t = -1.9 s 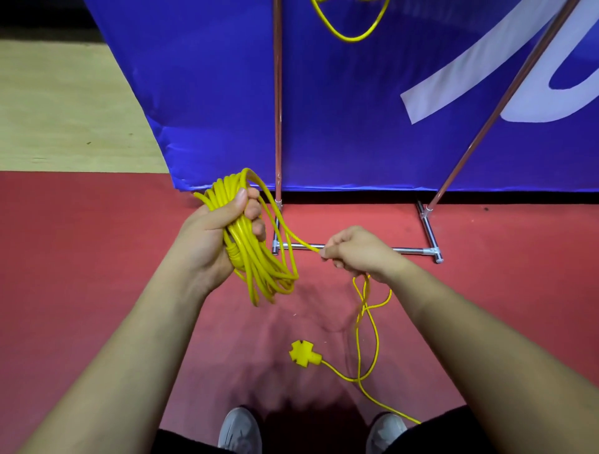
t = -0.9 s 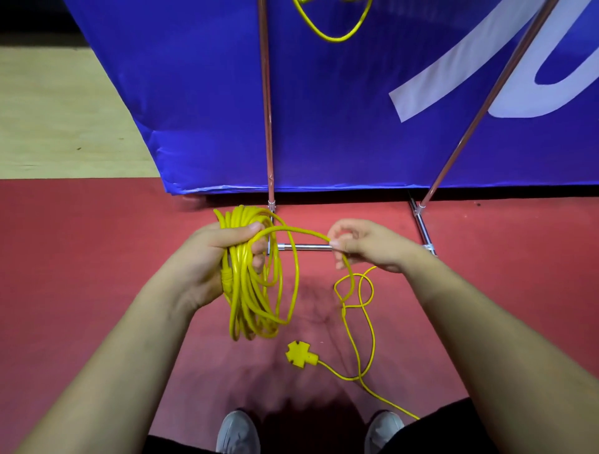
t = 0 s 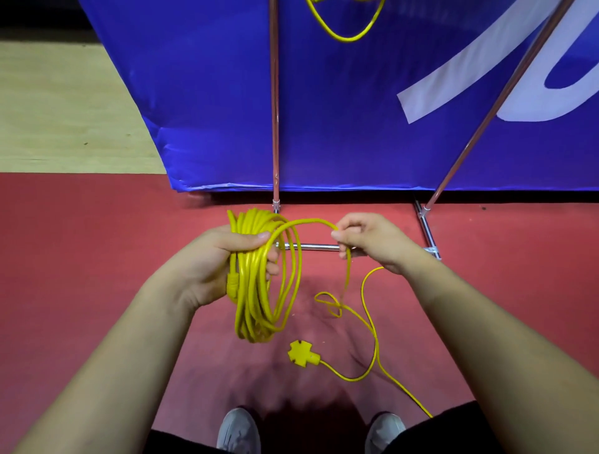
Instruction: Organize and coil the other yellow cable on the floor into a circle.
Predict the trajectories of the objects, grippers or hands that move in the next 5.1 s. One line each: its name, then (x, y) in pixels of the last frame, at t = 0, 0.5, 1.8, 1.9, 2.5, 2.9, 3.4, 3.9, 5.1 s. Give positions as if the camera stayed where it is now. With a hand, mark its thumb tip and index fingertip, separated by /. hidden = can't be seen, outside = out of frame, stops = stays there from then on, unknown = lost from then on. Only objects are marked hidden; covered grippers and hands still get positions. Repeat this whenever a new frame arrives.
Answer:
yellow extension cable: (260, 276) (271, 284) (246, 241) (242, 239) (255, 273) (263, 274) (269, 284) (259, 270) (265, 295)
left hand: (272, 239)/(283, 243) (288, 247)/(292, 250) (225, 189)/(236, 197) (227, 190)/(237, 198) (285, 248)/(289, 254) (276, 236)/(285, 238) (279, 240)/(292, 248) (269, 228)/(271, 228) (282, 254)/(293, 258)
right hand: (333, 238)/(336, 237) (296, 233)/(294, 230) (335, 270)/(338, 270) (331, 250)/(339, 252) (310, 245)/(309, 247) (331, 247)/(329, 245) (294, 234)/(300, 239) (323, 266)/(323, 264) (317, 221)/(323, 217)

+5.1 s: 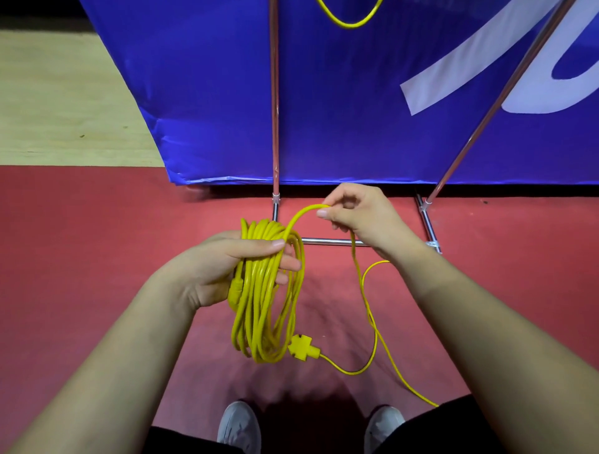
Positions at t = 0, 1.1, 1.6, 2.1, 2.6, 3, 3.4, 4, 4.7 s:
yellow extension cable: (265, 290) (248, 238) (248, 262) (255, 268) (258, 268) (244, 270) (264, 278) (264, 274) (237, 253)
left hand: (283, 248)/(294, 253) (248, 196)/(255, 195) (281, 252)/(286, 256) (271, 235)/(277, 238) (275, 234)/(271, 228) (256, 242)/(264, 241) (278, 236)/(287, 238) (283, 254)/(288, 241) (267, 228)/(269, 228)
right hand: (318, 215)/(325, 211) (328, 246)/(335, 250) (295, 239)/(298, 245) (337, 214)/(338, 215) (297, 237)/(303, 238) (335, 219)/(333, 221) (302, 214)/(295, 213) (335, 237)/(337, 239) (300, 274)/(307, 281)

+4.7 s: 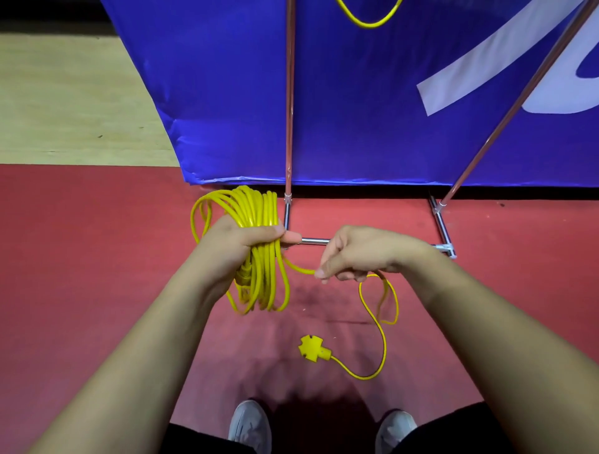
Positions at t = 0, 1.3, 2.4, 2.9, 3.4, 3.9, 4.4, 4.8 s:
yellow extension cable: (255, 253) (265, 299) (280, 278) (282, 267) (276, 287) (273, 264) (277, 270) (268, 247)
left hand: (285, 228)/(287, 229) (300, 275)/(290, 271) (296, 239)/(306, 213) (294, 231)/(296, 199) (293, 247)/(307, 226) (285, 234)/(288, 212) (288, 231)/(291, 210) (265, 201)/(272, 191)
right hand: (316, 275)/(323, 282) (347, 224)/(345, 234) (345, 200)/(333, 203) (325, 224)/(321, 224) (321, 228)/(321, 222) (339, 237)/(341, 241) (327, 228)/(328, 233) (341, 259)/(346, 260)

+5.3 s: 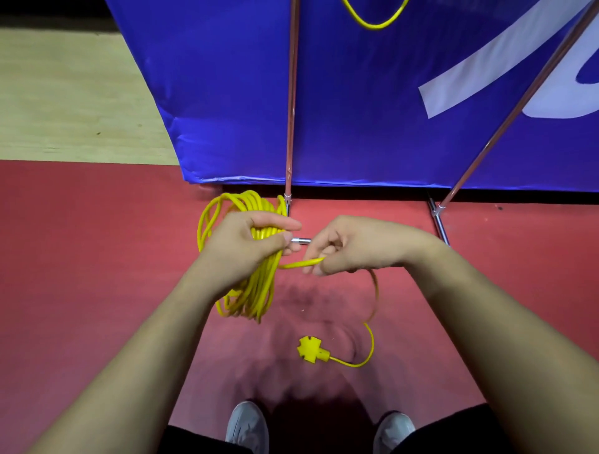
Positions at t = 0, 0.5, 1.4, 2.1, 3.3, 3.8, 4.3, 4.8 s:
yellow extension cable: (248, 262) (279, 275) (282, 269) (284, 277) (288, 275) (271, 256) (264, 237) (243, 243)
left hand: (289, 235)/(298, 227) (296, 235)/(302, 217) (297, 232)/(294, 217) (305, 241)/(312, 221) (295, 230)/(300, 205) (264, 199)/(266, 182) (245, 181)/(241, 157) (260, 196)/(265, 185)
right hand: (312, 270)/(308, 273) (349, 233)/(351, 230) (324, 240)/(322, 233) (316, 221)/(319, 217) (320, 222)/(321, 232) (332, 252)/(334, 258) (352, 263)/(357, 266) (324, 256)/(324, 260)

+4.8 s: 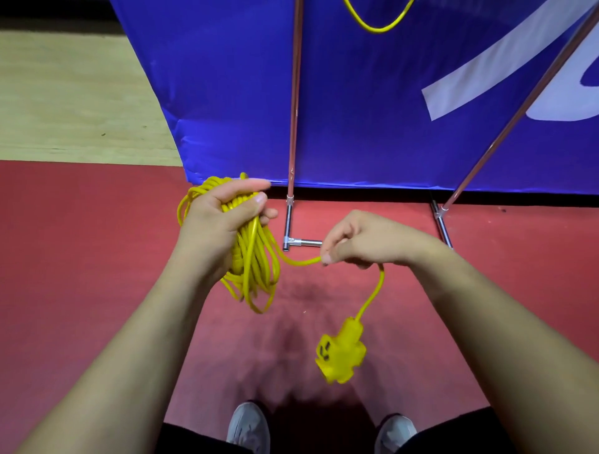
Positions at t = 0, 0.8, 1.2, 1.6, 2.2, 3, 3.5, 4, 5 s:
yellow extension cable: (245, 245) (275, 266) (278, 267) (279, 275) (281, 267) (273, 288) (294, 265) (282, 265) (282, 265)
left hand: (263, 199)/(267, 187) (283, 220)/(286, 205) (276, 219)/(287, 197) (297, 235)/(302, 216) (294, 232)/(285, 202) (286, 291)/(327, 238) (288, 254)/(287, 242) (280, 228)/(276, 230) (282, 220)/(272, 237)
right hand: (326, 258)/(326, 263) (342, 233)/(337, 237) (344, 202)/(331, 204) (318, 227)/(312, 234) (326, 234)/(326, 240) (305, 266)/(291, 247) (320, 244)/(329, 235) (334, 251)/(334, 229) (298, 248)/(307, 227)

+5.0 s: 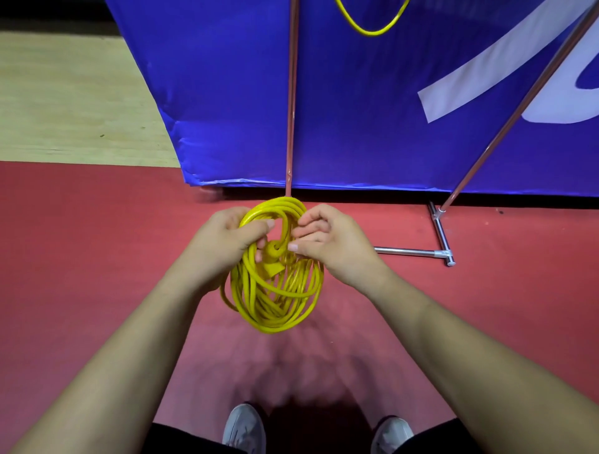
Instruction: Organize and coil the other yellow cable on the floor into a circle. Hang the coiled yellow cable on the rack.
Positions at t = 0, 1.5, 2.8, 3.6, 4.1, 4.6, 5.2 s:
yellow extension cable: (275, 267) (296, 285) (300, 279) (353, 229) (568, 178) (543, 116) outside
left hand: (275, 221)/(265, 239) (304, 254)/(303, 241) (309, 263)/(316, 239) (402, 202)/(392, 172) outside (534, 39)/(502, 22) outside
right hand: (291, 250)/(300, 228) (309, 255)/(309, 242) (375, 184)/(340, 216) (397, 219)/(397, 159) outside outside outside

